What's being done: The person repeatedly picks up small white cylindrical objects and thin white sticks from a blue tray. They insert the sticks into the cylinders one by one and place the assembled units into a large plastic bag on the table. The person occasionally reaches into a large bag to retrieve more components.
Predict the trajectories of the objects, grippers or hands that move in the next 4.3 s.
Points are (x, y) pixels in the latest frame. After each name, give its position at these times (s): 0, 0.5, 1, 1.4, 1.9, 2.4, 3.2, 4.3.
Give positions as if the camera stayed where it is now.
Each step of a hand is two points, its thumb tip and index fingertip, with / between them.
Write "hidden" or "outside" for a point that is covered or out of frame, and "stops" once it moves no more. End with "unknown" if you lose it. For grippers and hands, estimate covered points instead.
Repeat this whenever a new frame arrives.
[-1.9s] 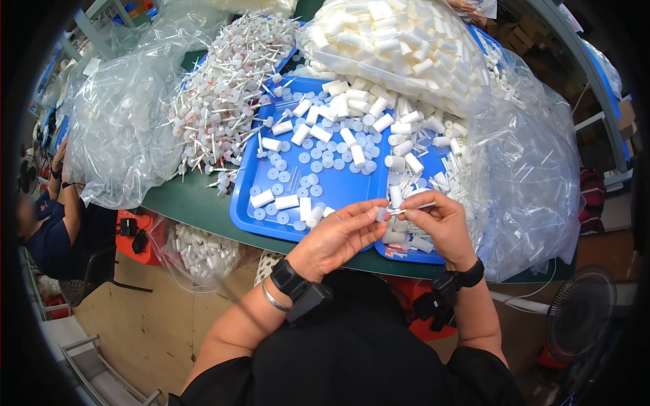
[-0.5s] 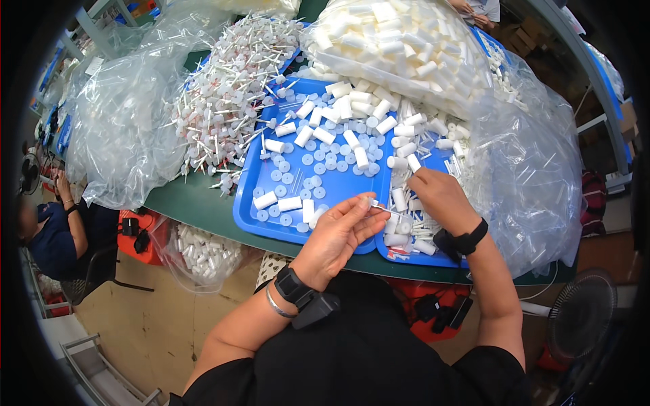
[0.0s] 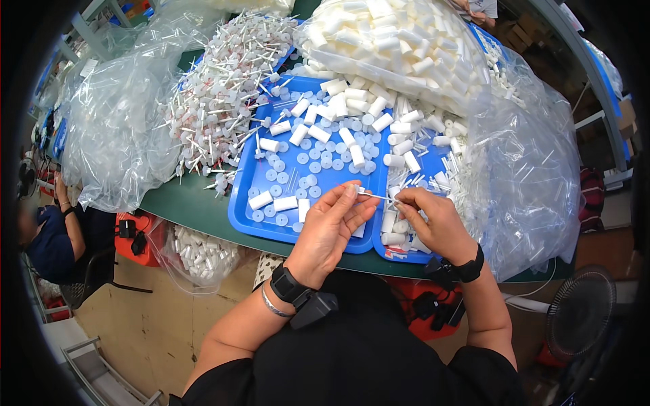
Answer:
translucent round plastic cap: (357, 190) (374, 201) hidden hidden hidden hidden hidden hidden
thin white applicator stick: (374, 196) (386, 205) hidden hidden hidden hidden hidden hidden
translucent round plastic cap: hidden hidden hidden hidden hidden hidden (369, 191) (388, 210)
thin white applicator stick: hidden hidden hidden hidden hidden (423, 197) (401, 208) (397, 214)
left hand: (348, 188)/(361, 185) (368, 200)/(377, 195) (242, 98)/(263, 98) (352, 208)/(356, 194) (361, 222)/(363, 210) (322, 180)/(327, 165) (363, 189)/(378, 181) (381, 211)/(390, 203)
right hand: (401, 209)/(401, 199) (396, 205)/(388, 203) (429, 211)/(428, 205) (421, 223)/(414, 218) (417, 220)/(413, 219) (427, 209)/(426, 203) (406, 215)/(407, 211) (406, 221)/(406, 219)

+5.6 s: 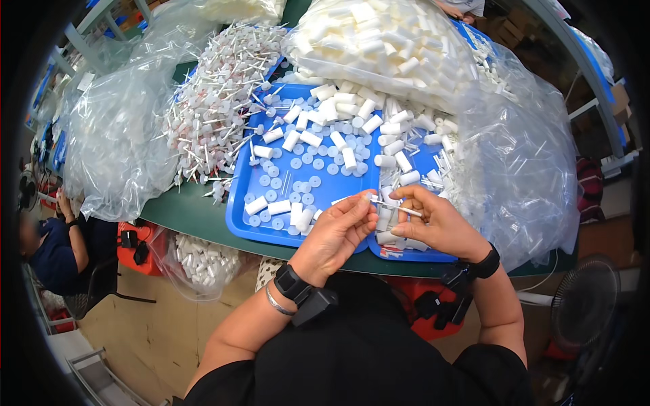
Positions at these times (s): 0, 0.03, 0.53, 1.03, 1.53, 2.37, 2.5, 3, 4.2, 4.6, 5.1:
translucent round plastic cap: (369, 198) (368, 198) (380, 210) (378, 199) hidden hidden hidden hidden hidden hidden hidden
translucent round plastic cap: hidden hidden hidden hidden hidden hidden hidden (345, 210) (379, 219) (384, 221) (377, 214)
left hand: (362, 200)/(374, 194) (361, 200)/(373, 194) (373, 214)/(383, 204) (375, 201)/(380, 197) (231, 100)/(248, 97) (340, 215)/(343, 205) (344, 218)/(347, 209) (348, 218)/(348, 208) (369, 211)/(385, 214) (373, 217)/(386, 216) (365, 210)/(379, 212)
right hand: (396, 217)/(394, 207) (398, 218)/(396, 208) (391, 219)/(388, 200) (392, 223)/(388, 181) (442, 220)/(438, 208) (430, 208)/(432, 203) (433, 207)/(434, 200) (418, 220)/(419, 212) (401, 231)/(403, 223) (393, 229)/(392, 226) (394, 225)/(388, 223)

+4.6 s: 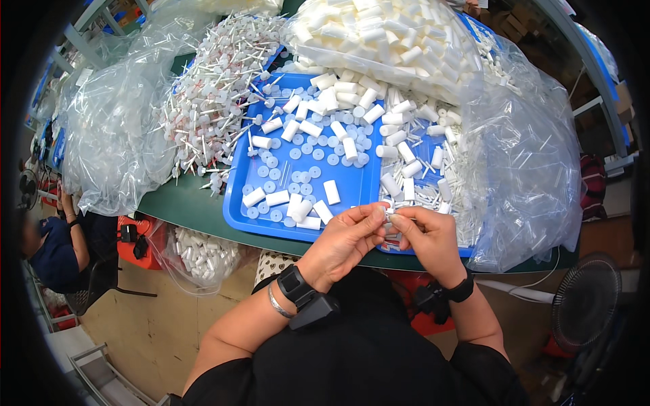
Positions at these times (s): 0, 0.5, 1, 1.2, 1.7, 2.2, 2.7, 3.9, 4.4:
translucent round plastic cap: (386, 213) (379, 206) (356, 191) (355, 194) (358, 190) (357, 191) (356, 191) hidden hidden
thin white applicator stick: (392, 214) (397, 219) (372, 202) (371, 203) (377, 198) (375, 198) (375, 198) hidden hidden
left hand: (375, 209)/(388, 208) (367, 202)/(381, 203) (345, 186)/(356, 185) (346, 190)/(356, 188) (350, 186)/(362, 184) (349, 187)/(360, 185) (349, 188)/(360, 184) (344, 204)/(348, 188) (342, 169)/(341, 160)
right hand: (396, 221)/(394, 219) (396, 217)/(390, 215) (416, 218)/(414, 213) (413, 219)/(409, 215) (398, 214)/(397, 206) (396, 216)/(400, 205) (397, 213)/(400, 203) (418, 202)/(422, 197) (440, 187)/(439, 188)

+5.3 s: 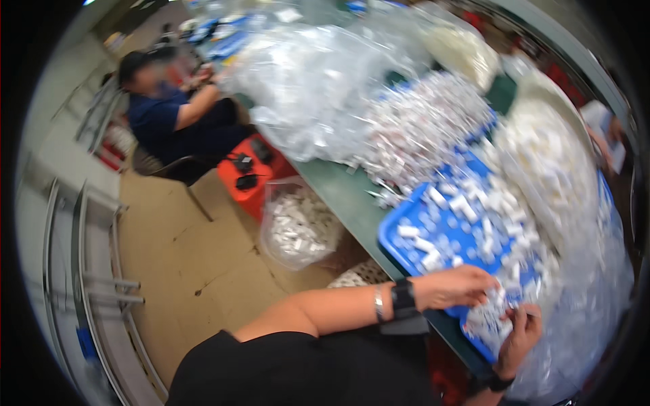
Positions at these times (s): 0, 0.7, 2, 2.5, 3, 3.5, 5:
translucent round plastic cap: (494, 288) (475, 293) (475, 298) (477, 299) (475, 284) (474, 282) (476, 291)
thin white applicator stick: (518, 313) (508, 303) (481, 304) (479, 302) (477, 295) stops
left hand: (491, 278)/(495, 286) (475, 280)/(480, 291) (473, 288)/(477, 294) (476, 292)/(479, 297) (475, 277)/(476, 285) (474, 275)/(476, 278) (474, 285)/(478, 288)
right hand: (519, 307)/(517, 309) (502, 300)/(499, 301) (481, 310)/(486, 306) (478, 307)/(476, 307) (502, 311)/(502, 315) (493, 312)/(497, 309) (478, 301)/(474, 303)

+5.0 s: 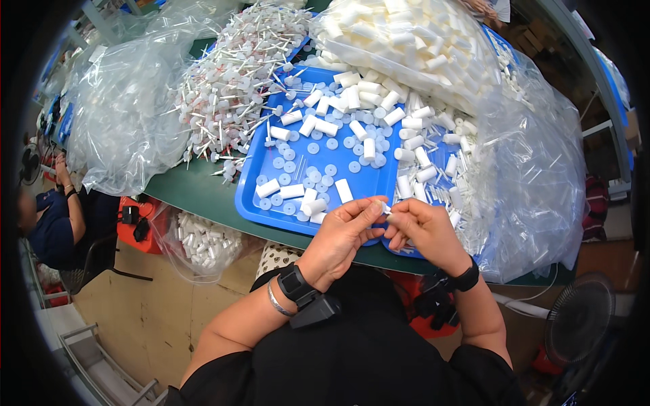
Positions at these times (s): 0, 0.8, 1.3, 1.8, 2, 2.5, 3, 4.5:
translucent round plastic cap: hidden hidden hidden hidden (331, 169) (383, 212) (386, 214) (372, 200)
thin white applicator stick: hidden hidden hidden hidden hidden (409, 219) (409, 220) (388, 206)
left hand: (374, 204)/(384, 201) (344, 170)/(345, 157) (320, 185)/(324, 168) (319, 182)/(321, 169) (331, 179)/(328, 167) (373, 204)/(389, 204) (379, 210)/(390, 206) (366, 195)/(375, 194)
right hand: (391, 217)/(390, 221) (456, 216)/(450, 207) (451, 202)/(452, 199) (437, 212)/(436, 200) (424, 221)/(425, 214) (418, 227)/(420, 222) (417, 225)/(421, 223) (420, 219)/(422, 213)

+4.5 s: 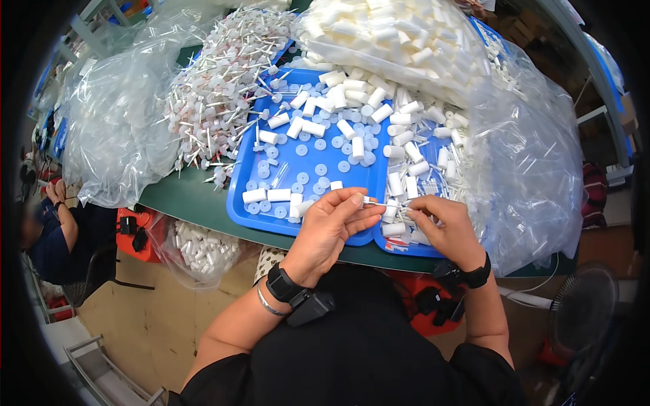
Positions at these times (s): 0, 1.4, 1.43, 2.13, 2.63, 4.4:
translucent round plastic cap: hidden hidden hidden (322, 168) (375, 212) (368, 210)
thin white applicator stick: hidden hidden hidden (441, 194) (442, 204) (392, 223)
left hand: (357, 194)/(366, 193) (214, 80)/(243, 81) (198, 71)/(229, 71) (321, 195)/(329, 181) (365, 204)/(378, 203) (362, 205)/(375, 205)
right hand: (413, 216)/(415, 210) (438, 207)/(438, 197) (442, 209)/(443, 199) (444, 199)/(444, 202) (442, 209)/(444, 198) (396, 231)/(400, 226)

